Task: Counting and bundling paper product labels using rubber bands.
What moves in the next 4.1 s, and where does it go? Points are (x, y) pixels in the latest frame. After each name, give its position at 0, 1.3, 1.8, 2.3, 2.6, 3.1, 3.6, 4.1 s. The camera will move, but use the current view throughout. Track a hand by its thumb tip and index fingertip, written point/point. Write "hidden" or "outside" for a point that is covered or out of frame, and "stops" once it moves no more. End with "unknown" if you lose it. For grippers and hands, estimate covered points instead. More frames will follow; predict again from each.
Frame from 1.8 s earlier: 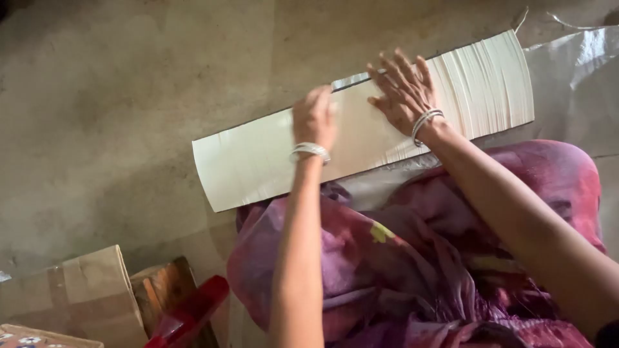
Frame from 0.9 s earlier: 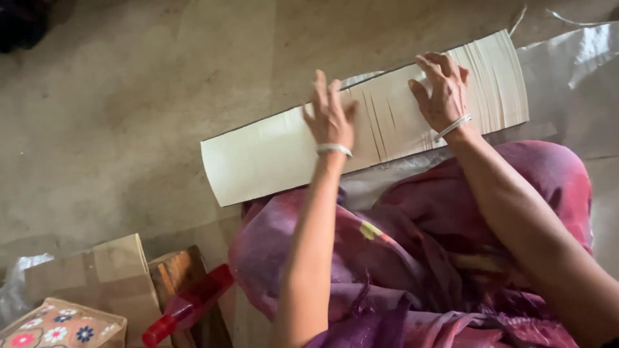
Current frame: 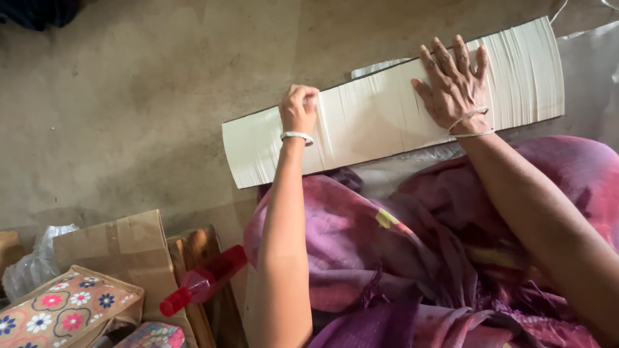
left hand: (314, 98)/(314, 95) (327, 129)/(306, 108) (281, 122)/(253, 110) (231, 129)/(232, 122) (234, 126)/(231, 121) (299, 122)/(269, 103) (278, 123)/(262, 100) (272, 107)/(268, 90)
right hand: (414, 84)/(425, 46) (413, 81)/(423, 47) (419, 82)/(432, 53) (434, 80)/(444, 49) (431, 79)/(441, 48) (422, 79)/(434, 44) (425, 82)/(437, 54) (430, 80)/(442, 51)

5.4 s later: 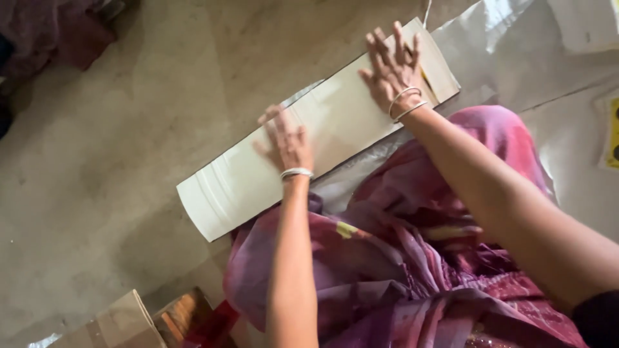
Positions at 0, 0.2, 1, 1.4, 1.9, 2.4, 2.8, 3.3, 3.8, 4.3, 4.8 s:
left hand: (303, 125)/(280, 106) (364, 111)/(357, 84) (410, 79)/(412, 63) (396, 61)/(405, 48) (414, 61)/(406, 58) (418, 84)/(405, 61) (397, 62)/(399, 48) (405, 67)/(398, 63) (412, 59)/(406, 43) (431, 106)/(416, 77) (404, 122)/(384, 91)
right hand: (360, 72)/(369, 35) (388, 65)/(391, 31) (471, 30)/(484, 15) (478, 30)/(484, 22) (475, 36)/(477, 29) (475, 38)/(476, 33) (470, 40)/(472, 35) (472, 42)/(472, 35) (472, 40)/(472, 33) (465, 36)/(469, 29) (462, 32)/(460, 32)

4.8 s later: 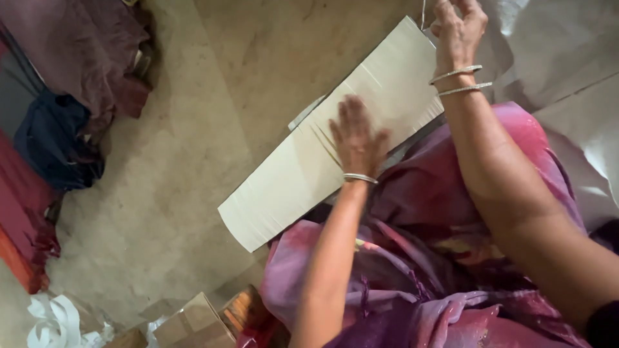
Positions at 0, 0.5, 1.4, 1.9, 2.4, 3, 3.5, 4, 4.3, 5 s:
left hand: (384, 125)/(353, 99) (320, 101)/(321, 93) (335, 89)/(326, 88) (371, 185)/(378, 163) (224, 222)/(220, 215) (217, 218)/(217, 210) (219, 213)/(221, 206) (217, 210)/(217, 205) (230, 201)/(220, 199) (316, 184)/(298, 166)
right hand: outside (444, 2)/outside (441, 3)/outside (320, 108)/(304, 76) (294, 157)/(279, 130) (311, 133)/(297, 114) (299, 133)/(291, 120) (293, 173)/(280, 146) (306, 142)/(305, 108) (349, 82)/(351, 47)

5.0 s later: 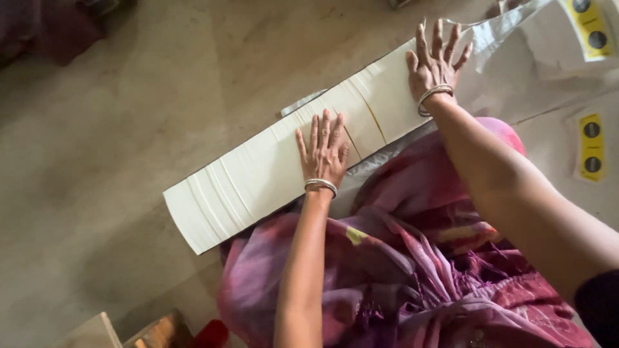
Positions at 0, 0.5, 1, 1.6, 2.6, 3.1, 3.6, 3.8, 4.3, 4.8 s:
left hand: (347, 144)/(340, 115) (401, 103)/(400, 86) (391, 56)/(394, 53) (423, 81)/(421, 51) (319, 160)/(287, 143) (289, 176)/(256, 163) (198, 203)/(164, 207) (164, 224)/(166, 233) (129, 248)/(151, 243) (132, 268)/(144, 257)
right hand: (409, 53)/(421, 22) (412, 59)/(430, 30) (462, 72)/(465, 67) (454, 53)/(471, 34) (357, 102)/(361, 74) (304, 138)/(302, 110) (417, 50)/(411, 53) (430, 52)/(428, 60) (475, 32)/(465, 45) (466, 40)/(467, 32)

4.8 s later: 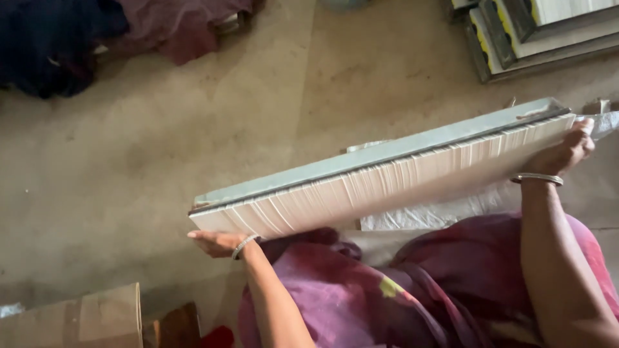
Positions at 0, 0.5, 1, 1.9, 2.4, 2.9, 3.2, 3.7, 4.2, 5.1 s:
long tray of stacked white paper labels: (382, 179) (376, 175) (377, 187) (363, 203) stops
left hand: (192, 232)/(200, 228) (186, 240)/(198, 235) (193, 233)/(211, 235) (329, 180)/(327, 174) (331, 174)/(326, 171) (337, 179)/(326, 172) (326, 175)/(317, 164) (350, 189)/(346, 166) (354, 194)/(359, 182) (331, 181)/(328, 182)
right hand: (558, 112)/(560, 105) (565, 153)/(567, 144) (583, 118)/(566, 127) (408, 153)/(410, 131) (352, 173)/(339, 168) (349, 177)/(344, 158) (344, 187)/(351, 160) (383, 183)/(396, 155) (381, 173)/(378, 156) (376, 175)/(377, 161)

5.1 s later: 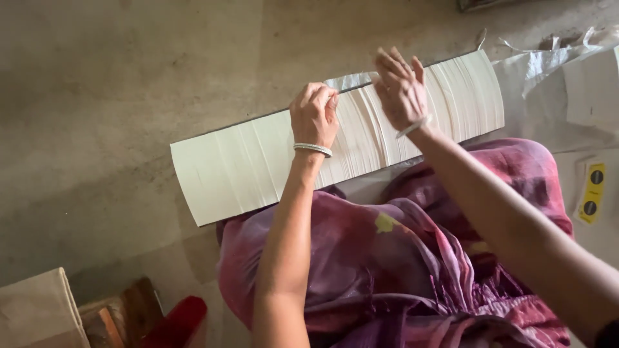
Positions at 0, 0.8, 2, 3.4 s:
left hand: (334, 95)/(332, 95) (351, 114)/(361, 104) (269, 131)/(243, 108) (228, 137)/(200, 115)
right hand: (368, 95)/(369, 81) (374, 90)/(378, 57) (390, 99)/(406, 64) (389, 102)/(402, 74)

